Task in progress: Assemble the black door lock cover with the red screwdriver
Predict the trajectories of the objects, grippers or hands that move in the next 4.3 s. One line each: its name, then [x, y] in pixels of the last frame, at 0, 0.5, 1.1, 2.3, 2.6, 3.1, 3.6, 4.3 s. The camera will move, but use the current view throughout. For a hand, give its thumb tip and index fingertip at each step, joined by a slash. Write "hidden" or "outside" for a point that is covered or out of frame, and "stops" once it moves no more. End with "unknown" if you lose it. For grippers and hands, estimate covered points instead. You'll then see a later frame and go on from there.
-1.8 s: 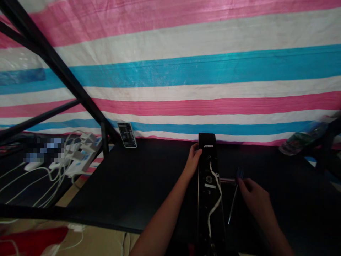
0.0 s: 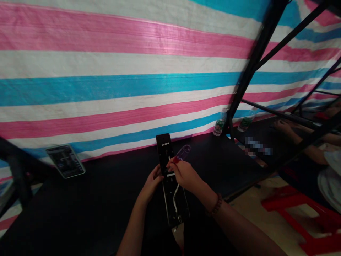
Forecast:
red and purple screwdriver: [177, 159] [177, 165] [167, 169] [187, 169] [194, 172] [198, 171] [212, 176] [213, 146]
left hand: [165, 176]/[165, 163] [166, 175]/[164, 164] [166, 174]/[165, 165] [168, 186]/[167, 181] [167, 186]/[169, 183] [165, 186]/[167, 182] [152, 187]/[155, 182] [169, 199]/[168, 184]
right hand: [171, 165]/[166, 168] [172, 174]/[168, 177] [165, 178]/[164, 177] [176, 176]/[171, 181] [179, 178]/[174, 184] [183, 176]/[177, 179] [206, 174]/[205, 176] [197, 148]/[193, 150]

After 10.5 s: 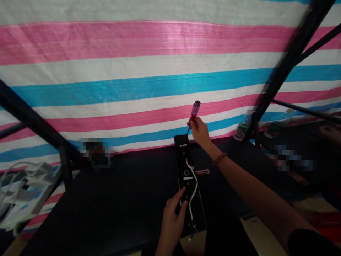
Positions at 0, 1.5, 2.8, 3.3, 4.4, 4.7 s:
red and purple screwdriver: [193, 118] [193, 117] [184, 121] [189, 120] [189, 121] [185, 117]
right hand: [190, 121]/[189, 122] [190, 120]/[189, 122] [184, 124]/[183, 125] [187, 123]/[186, 124] [186, 124]/[185, 125] [183, 121]/[183, 123]

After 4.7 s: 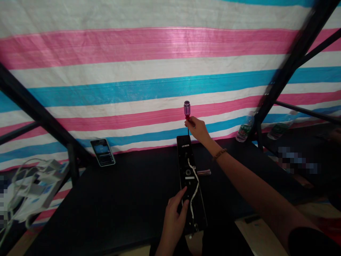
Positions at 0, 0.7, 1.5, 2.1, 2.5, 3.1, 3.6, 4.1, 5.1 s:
red and purple screwdriver: [188, 118] [190, 117] [191, 116] [195, 115] [206, 120] [206, 162] [225, 175] [222, 172] [223, 177]
left hand: [186, 201]/[186, 189] [186, 201]/[186, 189] [186, 201]/[186, 189] [186, 200]/[186, 189] [180, 197]/[174, 184] [175, 191]/[176, 189] [174, 192]/[179, 192] [162, 188]/[165, 187] [168, 188]/[168, 183]
right hand: [186, 122]/[186, 124] [187, 120]/[188, 123] [188, 121]/[188, 122] [191, 119]/[190, 121] [202, 124]/[199, 127] [206, 164]/[205, 164] [222, 170]/[223, 176] [220, 175]/[220, 178] [219, 172]/[219, 177]

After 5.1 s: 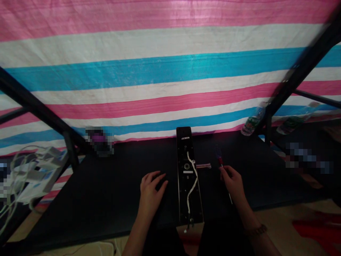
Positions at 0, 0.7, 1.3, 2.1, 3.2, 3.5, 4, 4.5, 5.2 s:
red and purple screwdriver: [224, 174] [223, 172] [221, 171] [228, 163] stops
black door lock cover plate: [189, 176] [189, 176] [189, 176] [190, 177] [240, 174] [216, 190] [220, 178] [221, 173] [217, 174]
left hand: [165, 180]/[165, 175] [155, 180]/[158, 179] [162, 181]/[164, 176] [179, 182]/[179, 169] [183, 185]/[179, 170] stops
right hand: [220, 167]/[220, 172] [219, 168]/[219, 171] [218, 165]/[219, 165] [185, 148]/[180, 147] [236, 160]/[228, 153] [211, 156]/[208, 156] [212, 153]/[210, 153] [213, 150]/[210, 150] [214, 165]/[212, 155]

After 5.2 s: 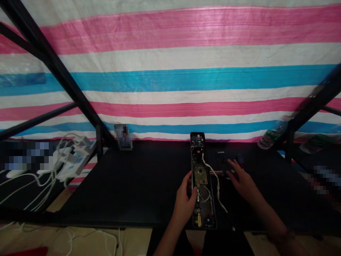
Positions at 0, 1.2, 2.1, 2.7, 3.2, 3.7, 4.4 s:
right hand: [227, 173]/[225, 162] [245, 222]/[242, 219] [240, 222]/[241, 215] [244, 222]/[241, 217] [242, 221]/[241, 216] [240, 218]/[236, 217] [240, 221]/[237, 215]

